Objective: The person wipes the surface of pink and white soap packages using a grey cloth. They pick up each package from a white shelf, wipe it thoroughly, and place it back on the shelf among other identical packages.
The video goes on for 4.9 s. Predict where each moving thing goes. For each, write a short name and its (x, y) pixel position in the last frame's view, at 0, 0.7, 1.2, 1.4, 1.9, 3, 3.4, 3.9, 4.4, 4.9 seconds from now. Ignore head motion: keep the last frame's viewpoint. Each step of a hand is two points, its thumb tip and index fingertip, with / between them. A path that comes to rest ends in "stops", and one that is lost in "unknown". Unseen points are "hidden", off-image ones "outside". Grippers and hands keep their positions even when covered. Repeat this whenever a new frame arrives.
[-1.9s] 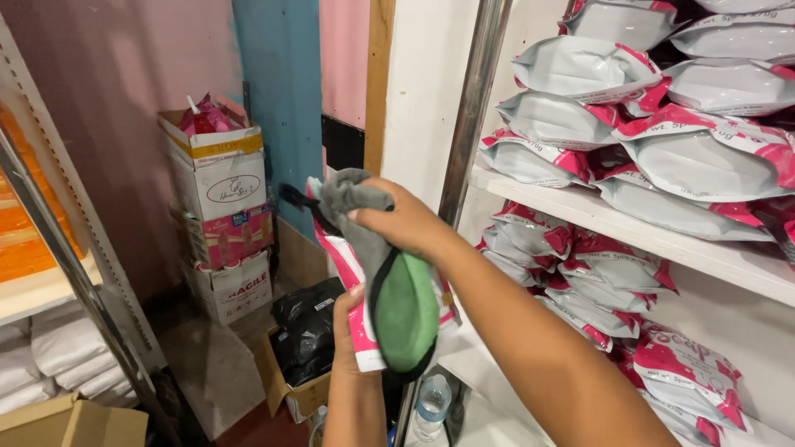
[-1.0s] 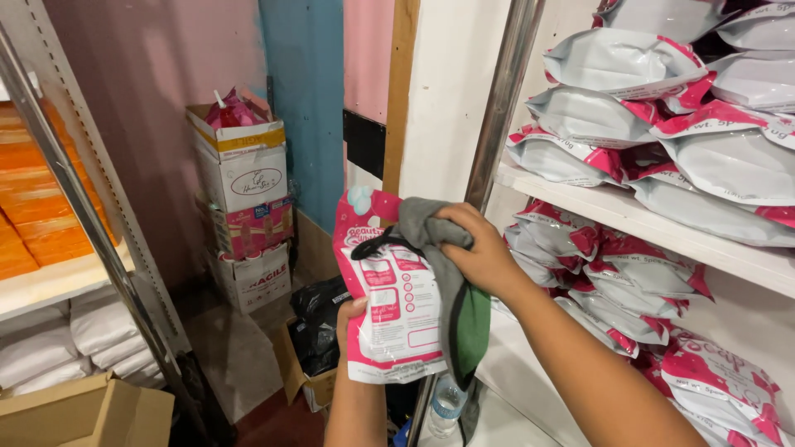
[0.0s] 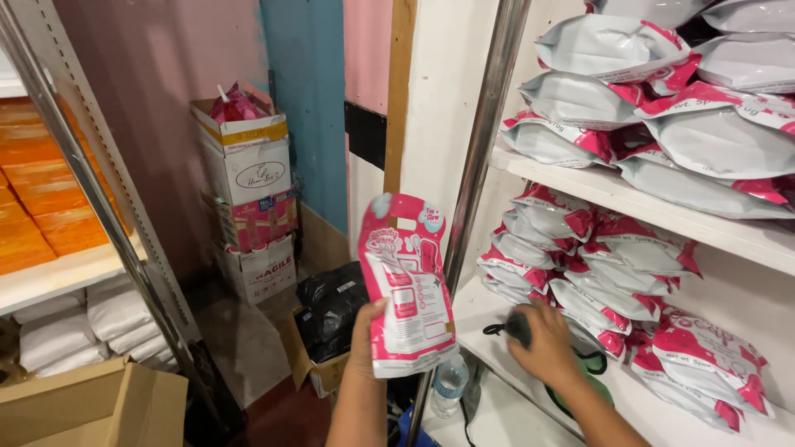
grey and green cloth: (547, 350) (620, 427) stops
pink and white soap package: (407, 286) (486, 305) (522, 343) (531, 353) (559, 394) (552, 381) (553, 396) (546, 383) (556, 366) (596, 318)
left hand: (380, 302)/(406, 294) (514, 372)/(454, 285) (524, 358)/(500, 329) (527, 367)/(501, 341) (554, 399)/(525, 362) (565, 411)/(520, 354) (563, 406)/(490, 345) (554, 387)/(435, 325) (554, 370)/(446, 303) (586, 401)/(541, 277)
right hand: (513, 347)/(521, 309) (492, 329)/(489, 304) (559, 340)/(530, 323) (576, 363)/(629, 309) (593, 408)/(585, 349) (593, 328)/(583, 316) (593, 336)/(581, 330) (589, 395)/(575, 328) (593, 372)/(590, 328) (651, 327)/(658, 294)

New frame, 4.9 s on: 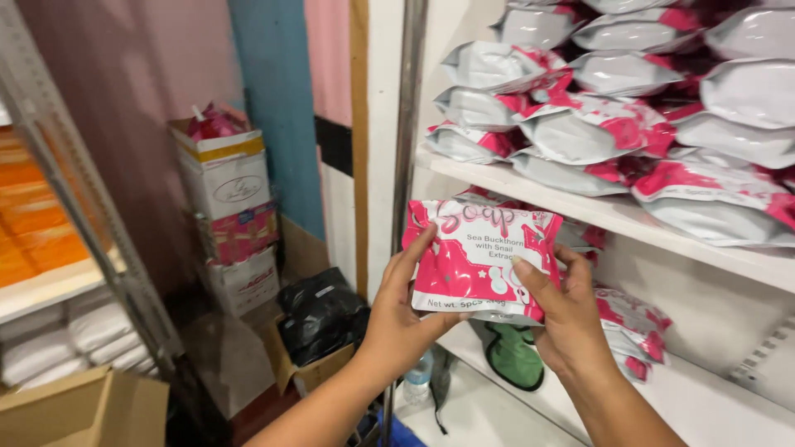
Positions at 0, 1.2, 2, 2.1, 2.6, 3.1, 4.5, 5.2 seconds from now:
pink and white soap package: (482, 261) outside outside outside outside outside outside outside
left hand: (467, 318)/(429, 226) (713, 88)/outside outside outside outside outside (717, 118)/(706, 19) (697, 219)/(715, 101)
right hand: (526, 265)/(542, 245) outside outside outside outside (793, 15)/outside (754, 77)/(734, 7) (773, 162)/(731, 108)

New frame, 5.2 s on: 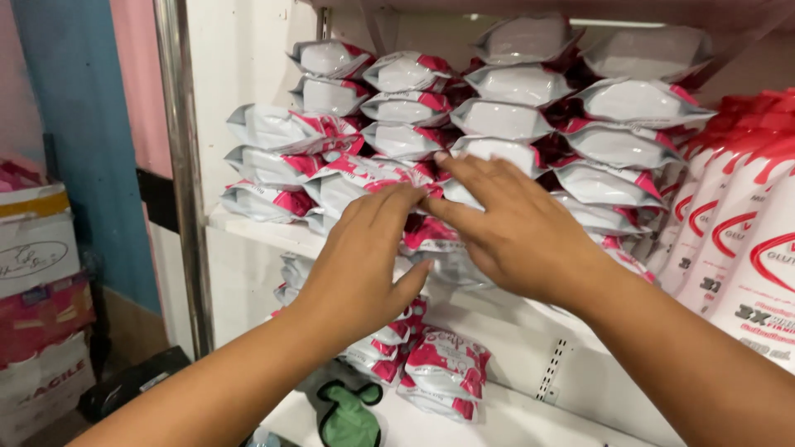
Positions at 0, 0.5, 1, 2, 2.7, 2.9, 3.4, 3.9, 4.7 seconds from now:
grey and green cloth: (343, 407) (343, 407) (334, 393) (502, 387) (484, 400) (470, 417) (424, 389) (363, 403) (368, 397)
pink and white soap package: (447, 360) (447, 360) (447, 360) (443, 351) (454, 363) (430, 385) (354, 419) (342, 428) (340, 412)
left hand: (428, 266)/(418, 189) (325, 371)/(330, 313) (272, 433)/(269, 385) (404, 373)/(396, 355) (420, 359)/(424, 360) (409, 383)/(387, 391) (333, 418)/(295, 440) (347, 421)/(348, 425) (361, 421)/(346, 439)
right hand: (468, 225)/(437, 191) (362, 361)/(334, 326) (316, 408)/(337, 363) (513, 386)/(542, 374) (490, 400)/(508, 383) (474, 432)/(493, 407) (427, 385)/(427, 351) (360, 378)/(360, 354) (375, 401)/(382, 364)

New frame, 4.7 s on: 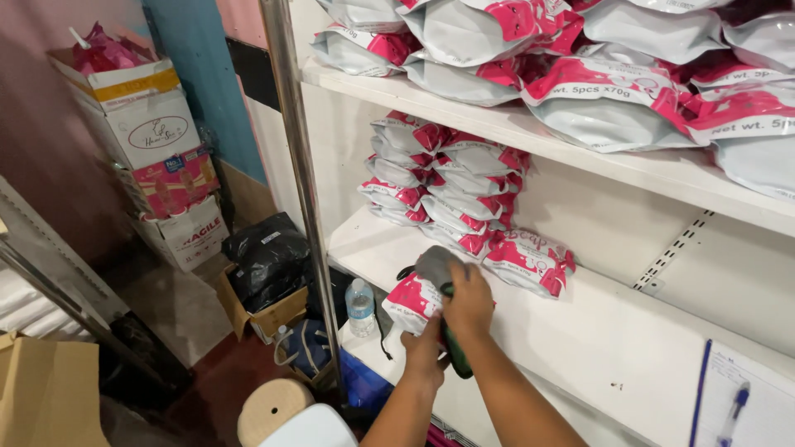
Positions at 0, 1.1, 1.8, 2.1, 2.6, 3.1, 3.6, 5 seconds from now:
grey and green cloth: (442, 292) (450, 351) (530, 298) (431, 294) (458, 294) (500, 323) (384, 300) (469, 328)
pink and white soap package: (415, 302) (444, 266) (417, 286) (402, 283) (401, 283) (402, 284) (417, 272) (396, 283)
left hand: (434, 312)/(419, 326) (403, 259)/(405, 263) (389, 282)/(368, 291) (390, 283)/(357, 291) (388, 282)/(359, 297) (381, 280)/(366, 292) (367, 282)/(374, 286) (364, 307)/(384, 278)
right hand: (449, 296)/(458, 262) (446, 304)/(441, 293) (538, 269)/(534, 230) (431, 275)/(421, 246) (462, 290)/(439, 267) (500, 301)/(470, 281) (367, 273)/(371, 248) (475, 311)/(466, 279)

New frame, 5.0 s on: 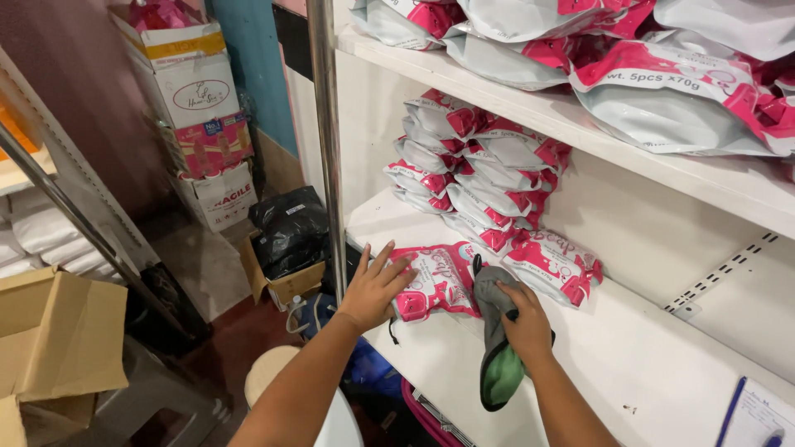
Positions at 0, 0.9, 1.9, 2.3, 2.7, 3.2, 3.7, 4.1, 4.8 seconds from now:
grey and green cloth: (497, 333) (403, 321) (470, 316) (471, 319) (428, 245) (488, 336) (520, 339) (499, 329) (541, 403)
pink and white soap package: (432, 281) (431, 262) (404, 286) (404, 285) (400, 284) (406, 283) (410, 298) (414, 279) (465, 304)
left hand: (391, 297)/(415, 271) (389, 295)/(391, 287) (386, 279)/(376, 282) (386, 277)/(372, 277) (386, 276)/(377, 280) (385, 278)/(375, 282) (375, 320)/(369, 316) (393, 323)/(364, 301) (473, 344)/(490, 342)
right hand: (505, 315)/(500, 282) (401, 313)/(385, 276) (477, 304)/(456, 273) (468, 298)/(450, 279) (431, 255)/(428, 232) (487, 326)/(467, 301) (517, 317)/(504, 286) (483, 302)/(495, 268) (505, 306)/(533, 256)

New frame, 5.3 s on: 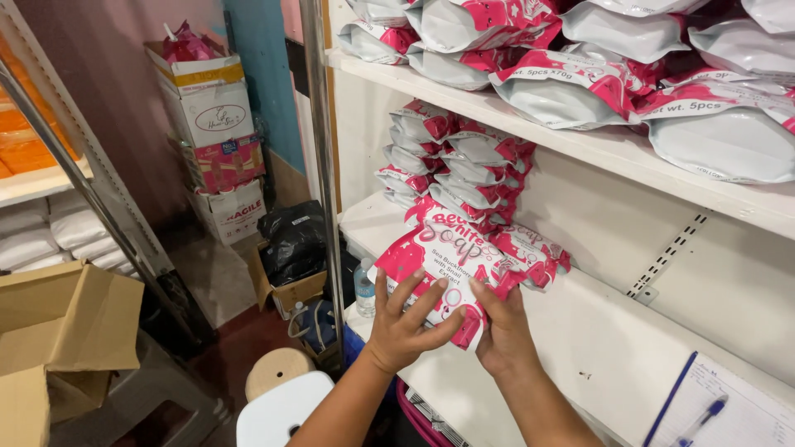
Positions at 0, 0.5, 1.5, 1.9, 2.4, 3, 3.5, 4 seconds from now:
pink and white soap package: (447, 267) (453, 235) outside outside outside outside outside outside
left hand: (454, 312)/(461, 312) (410, 228)/(365, 148) outside outside outside outside outside outside
right hand: (480, 280)/(484, 255) (502, 248)/(522, 212) outside outside outside outside outside outside

